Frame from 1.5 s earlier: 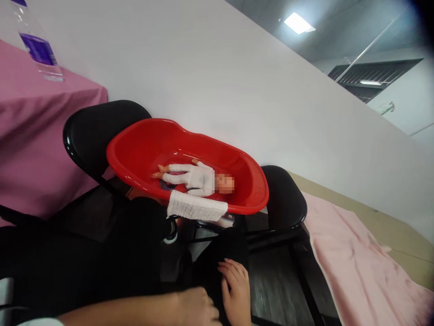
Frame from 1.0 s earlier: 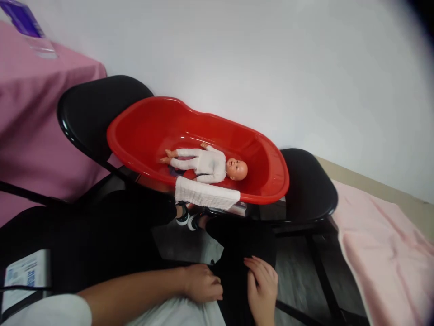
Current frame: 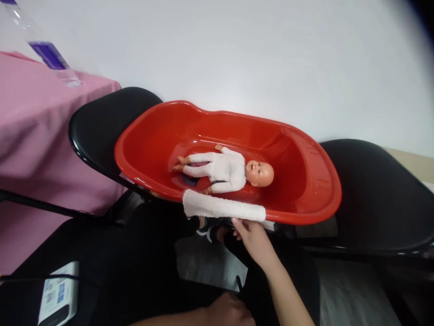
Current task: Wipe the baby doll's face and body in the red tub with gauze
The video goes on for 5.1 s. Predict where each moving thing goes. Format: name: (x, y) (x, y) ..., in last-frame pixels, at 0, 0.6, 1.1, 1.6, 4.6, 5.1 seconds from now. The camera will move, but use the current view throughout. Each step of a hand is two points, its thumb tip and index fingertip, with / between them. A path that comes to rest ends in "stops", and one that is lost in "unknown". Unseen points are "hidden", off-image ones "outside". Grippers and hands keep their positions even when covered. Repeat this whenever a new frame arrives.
white gauze cloth: (224, 207) (235, 229) (224, 233) (219, 226) (216, 244) (218, 242)
left hand: outside/(243, 324) (189, 214)/(185, 206) (189, 214)/(189, 206) unknown
right hand: (235, 219)/(234, 229) (251, 240)/(246, 242) (252, 226)/(242, 220) (258, 228)/(248, 221) (227, 245)/(216, 240) (228, 243)/(219, 238)

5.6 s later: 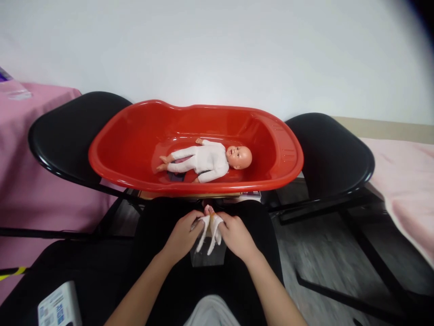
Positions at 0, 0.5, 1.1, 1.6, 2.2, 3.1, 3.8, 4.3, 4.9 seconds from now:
white gauze cloth: (210, 228) (209, 226) (210, 230) (211, 225) (210, 226) (208, 223) (218, 232) (247, 130) (236, 142)
left hand: (205, 221)/(207, 224) (205, 219)/(207, 220) (206, 220)/(208, 224) (209, 227)/(213, 221) (203, 220)/(209, 218) (199, 225)/(206, 208) (206, 224)/(208, 225) (237, 151)/(236, 146) (238, 160)/(235, 147)
right hand: (219, 219)/(211, 221) (217, 220)/(215, 228) (216, 222)/(220, 240) (216, 225)/(215, 236) (209, 228)/(213, 240) (219, 227)/(214, 230) (219, 225)/(213, 225) (245, 125)/(245, 128) (232, 141)/(236, 149)

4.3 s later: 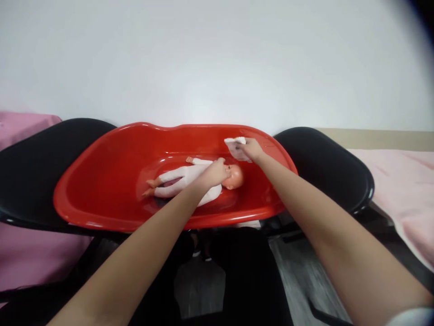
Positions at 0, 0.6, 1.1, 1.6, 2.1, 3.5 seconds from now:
white gauze cloth: (237, 149) (227, 160) (225, 159) (229, 158) (233, 159) (235, 165)
left hand: (228, 172)/(227, 166) (230, 180)/(226, 165) (230, 182)/(225, 170) (229, 182)/(225, 172) (229, 182)/(224, 171) (222, 177)/(218, 169)
right hand: (235, 144)/(235, 146) (223, 160)/(227, 167) (224, 155)/(227, 166) (227, 151)/(235, 166) (228, 155)/(234, 168) (226, 163)/(227, 163)

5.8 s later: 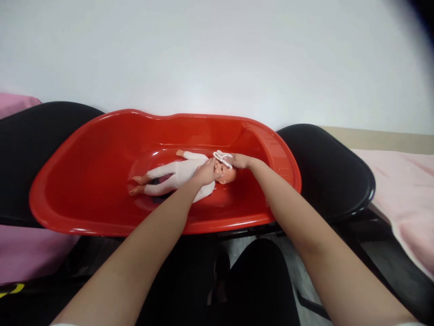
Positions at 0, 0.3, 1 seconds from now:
white gauze cloth: (223, 159) (224, 160) (230, 167)

